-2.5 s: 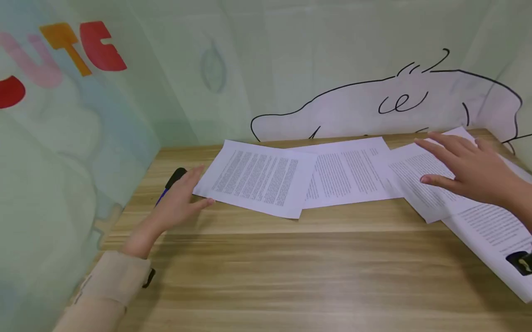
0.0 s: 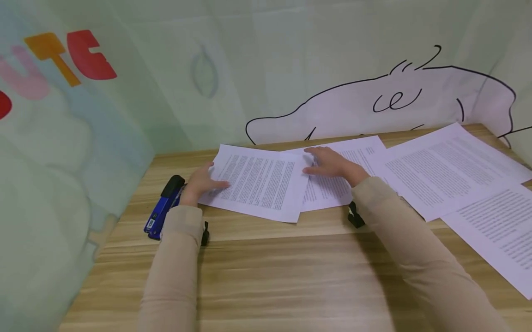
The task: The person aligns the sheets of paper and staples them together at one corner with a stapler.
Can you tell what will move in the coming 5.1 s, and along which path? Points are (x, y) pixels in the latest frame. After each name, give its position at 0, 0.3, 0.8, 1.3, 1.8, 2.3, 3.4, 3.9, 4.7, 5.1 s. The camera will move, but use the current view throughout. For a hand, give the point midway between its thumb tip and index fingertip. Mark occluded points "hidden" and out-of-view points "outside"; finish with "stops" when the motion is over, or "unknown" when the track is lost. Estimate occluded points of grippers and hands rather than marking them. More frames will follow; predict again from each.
white printed paper sheet: (254, 182) (254, 182) (255, 184) (257, 186) (262, 179) (269, 177) (278, 165) (280, 174) (307, 220) (318, 237)
left hand: (211, 173) (213, 174) (211, 173) (202, 167) (201, 168) (202, 163) (220, 161) (224, 164) (252, 186) (264, 197)
right hand: (294, 161) (291, 165) (292, 161) (298, 163) (310, 166) (323, 172) (339, 179) (335, 184) (329, 184) (335, 179)

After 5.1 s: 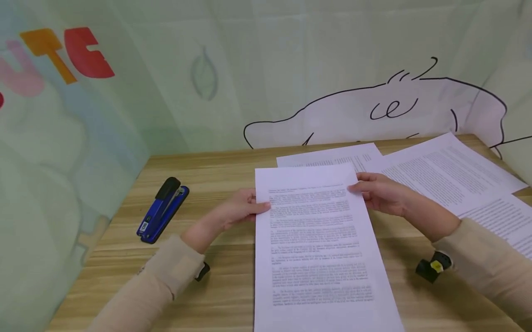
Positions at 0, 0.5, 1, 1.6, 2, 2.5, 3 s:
white printed paper sheet: (317, 244) (318, 257) (314, 264) (315, 269) (313, 272) stops
left hand: (262, 203) (269, 214) (263, 209) (260, 205) (258, 208) (255, 207) (254, 197)
right hand: (334, 186) (341, 186) (337, 195) (334, 201) (333, 202) (341, 198) (349, 187)

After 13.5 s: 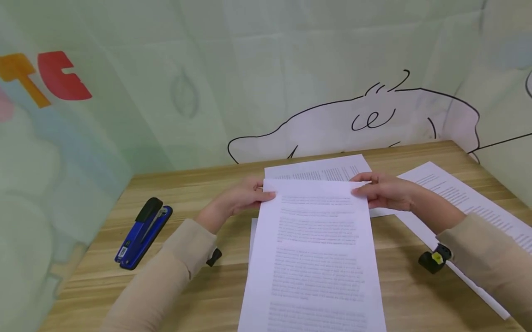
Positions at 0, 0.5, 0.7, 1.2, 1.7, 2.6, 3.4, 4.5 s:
white printed paper sheet: (315, 261) (310, 270) (309, 272) (307, 279) (306, 281) stops
left hand: (269, 191) (263, 205) (262, 209) (255, 217) (250, 220) (245, 221) (251, 191) (256, 185)
right hand: (338, 190) (332, 204) (330, 207) (323, 215) (319, 216) (319, 216) (338, 196) (371, 174)

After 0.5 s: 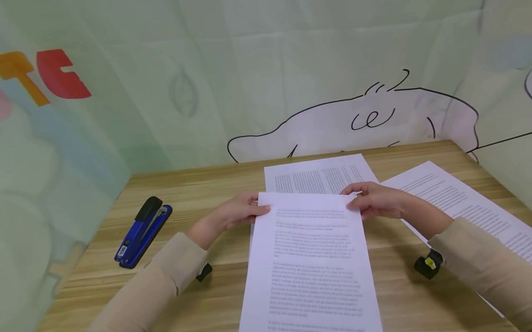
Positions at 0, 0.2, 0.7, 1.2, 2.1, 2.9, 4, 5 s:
white printed paper sheet: (310, 269) (309, 271) (307, 278) (305, 280) stops
left hand: (263, 204) (262, 208) (255, 216) (249, 219) (245, 221) (251, 190) (256, 184) (262, 184)
right hand: (332, 203) (330, 207) (323, 214) (319, 215) (319, 215) (338, 195) (371, 174) (368, 171)

